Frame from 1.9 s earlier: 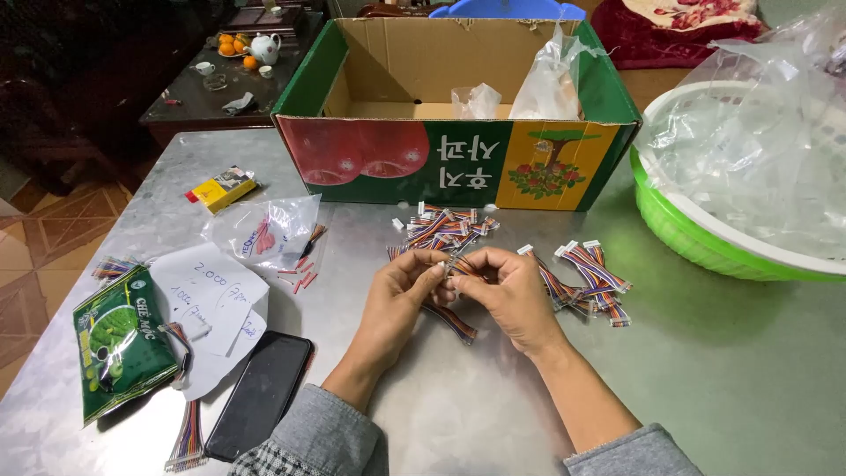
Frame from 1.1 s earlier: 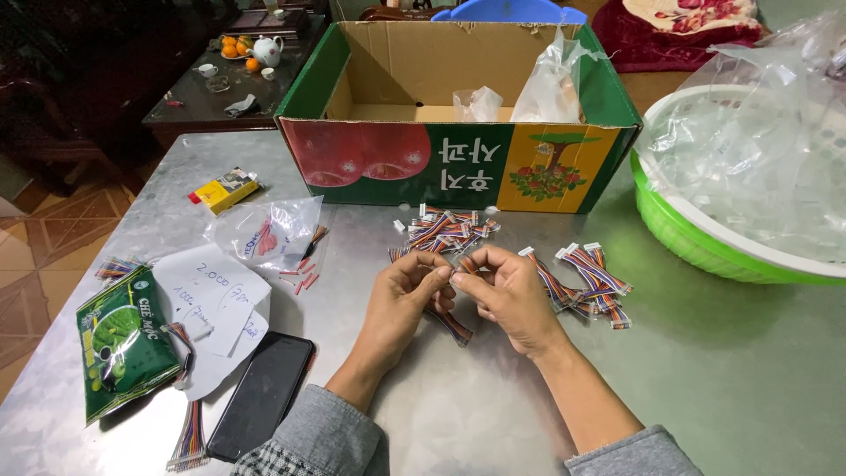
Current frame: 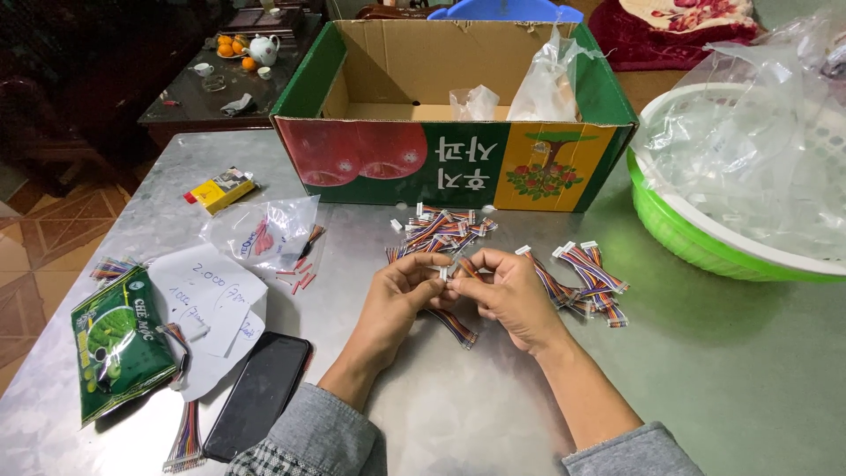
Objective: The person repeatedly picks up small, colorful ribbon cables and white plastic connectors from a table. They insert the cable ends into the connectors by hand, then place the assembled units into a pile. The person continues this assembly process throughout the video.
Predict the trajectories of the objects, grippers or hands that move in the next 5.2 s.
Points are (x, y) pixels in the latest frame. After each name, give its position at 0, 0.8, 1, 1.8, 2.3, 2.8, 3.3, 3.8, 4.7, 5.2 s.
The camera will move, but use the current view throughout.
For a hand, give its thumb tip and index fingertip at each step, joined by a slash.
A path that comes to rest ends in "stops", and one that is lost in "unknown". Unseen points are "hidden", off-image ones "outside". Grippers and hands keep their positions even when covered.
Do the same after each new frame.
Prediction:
right hand: (448, 285)/(453, 279) (454, 281)/(458, 278) (450, 279)/(458, 279) (447, 283)/(455, 281) (445, 284)/(457, 277) (450, 281)/(458, 277) (451, 286)/(461, 284) (453, 284)/(462, 282) (455, 290)/(466, 286) (453, 293)/(468, 291)

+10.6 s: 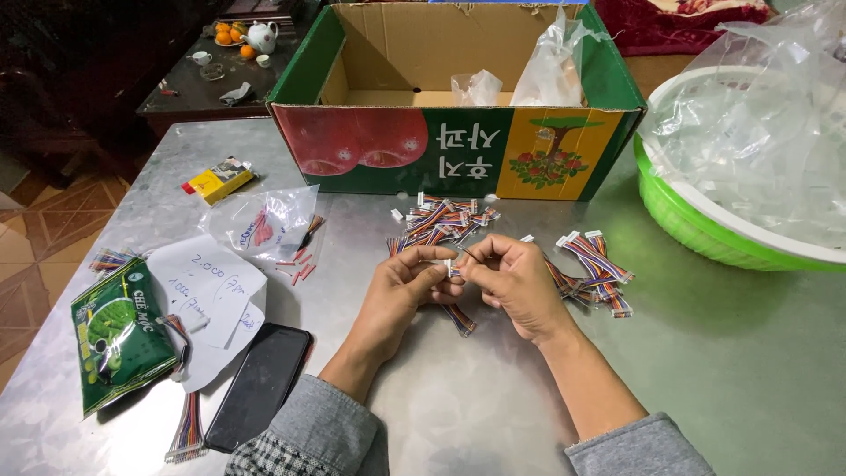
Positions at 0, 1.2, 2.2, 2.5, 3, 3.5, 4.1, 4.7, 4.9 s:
multicolored ribbon cable with white connector: (460, 267) (460, 266) (459, 271) (458, 270) (456, 270) (453, 271) (458, 273) (469, 282) (469, 284)
right hand: (456, 270)/(467, 271) (454, 278)/(464, 274) (455, 271)/(464, 270) (461, 274)/(470, 271) (460, 269)/(466, 267) (455, 273)/(456, 267) (452, 271)/(450, 268) (459, 260)/(456, 270) (459, 264)/(460, 275)

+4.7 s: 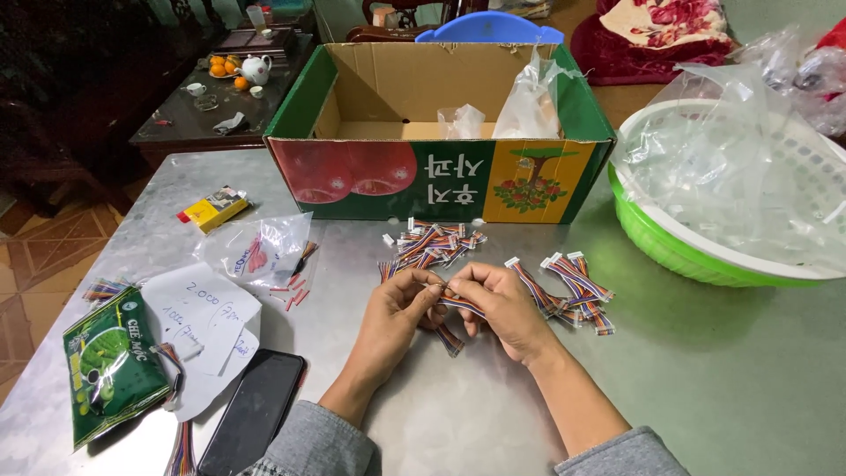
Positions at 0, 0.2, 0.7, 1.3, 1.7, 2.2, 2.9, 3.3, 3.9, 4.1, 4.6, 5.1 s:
multicolored ribbon cable with white connector: (457, 303) (458, 305) (443, 296) (446, 296) (445, 294) (443, 295) (445, 295) (445, 297) (511, 276) (522, 273) hidden hidden
left hand: (439, 287)/(444, 284) (443, 291)/(446, 286) (438, 287)/(442, 283) (437, 288)/(441, 283) (432, 292)/(439, 275) (433, 293)/(439, 281) (436, 297)/(442, 282) (436, 297)/(443, 282) (376, 257)/(389, 264) (382, 262)/(394, 266) (415, 299)/(407, 260) (405, 293)/(401, 270)
right hand: (447, 282)/(445, 292) (448, 286)/(448, 296) (437, 295)/(444, 296) (440, 288)/(446, 290) (443, 288)/(453, 290) (441, 292)/(451, 295) (446, 296)/(452, 296) (447, 299)/(454, 298) (502, 283)/(507, 275) (515, 270)/(517, 270) (440, 250)/(429, 244) (456, 289)/(458, 279)

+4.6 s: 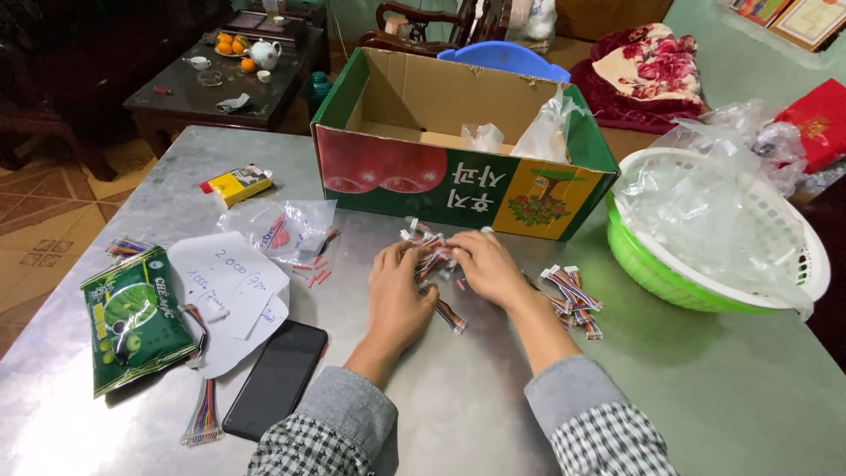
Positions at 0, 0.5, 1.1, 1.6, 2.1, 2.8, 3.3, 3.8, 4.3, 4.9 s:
multicolored ribbon cable: hidden (455, 277) (480, 258) (482, 271) (480, 278) (469, 267) (490, 280) (483, 268) (498, 265) (478, 269)
left hand: (433, 290)/(429, 254) (422, 284)/(421, 262) (427, 288)/(434, 282) (470, 301)/(471, 303) (469, 307)/(472, 315) (468, 293)/(469, 303) (446, 292)/(438, 283) (444, 282)/(438, 280) (465, 284)/(458, 270) (450, 272)/(454, 260)
right hand: (456, 249)/(445, 243) (469, 286)/(470, 277) (471, 277)/(471, 275) (468, 283)/(471, 287) (467, 281)/(474, 287) (470, 270)/(472, 268) (478, 272)/(478, 273) (469, 280)/(472, 278) (475, 276)/(479, 271) (465, 283)/(466, 280)

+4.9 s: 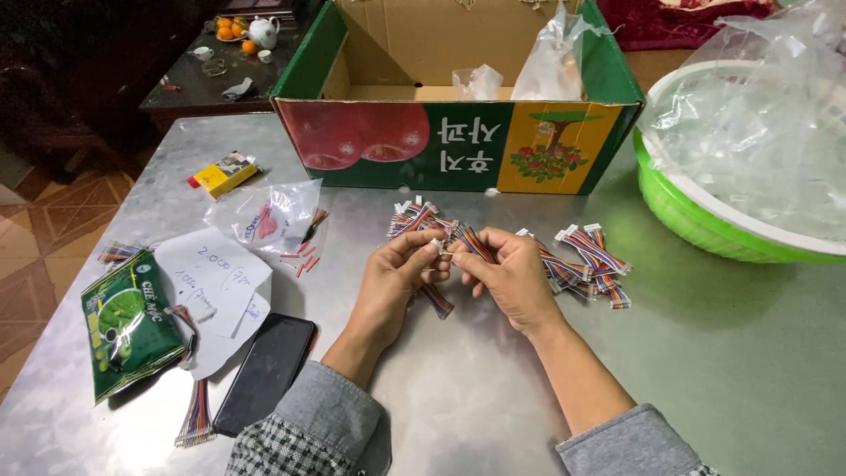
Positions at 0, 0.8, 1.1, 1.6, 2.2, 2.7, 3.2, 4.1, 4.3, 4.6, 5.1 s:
left hand: (436, 247)/(443, 232) (438, 255)/(445, 239) (442, 247)/(447, 244) (443, 247)/(447, 246) (444, 258)/(450, 236) (446, 260)/(455, 238) (445, 257)/(453, 248) (448, 263)/(457, 239) (447, 263)/(457, 239) (447, 263)/(457, 241) (449, 254)/(455, 249)
right hand: (453, 258)/(456, 254) (447, 260)/(451, 262) (447, 261)/(449, 262) (450, 253)/(454, 253) (454, 261)/(459, 258) (450, 262)/(455, 258) (453, 263)/(453, 264) (458, 264)/(461, 260) (459, 268)/(461, 263) (453, 266)/(458, 260) (437, 270)/(447, 265)

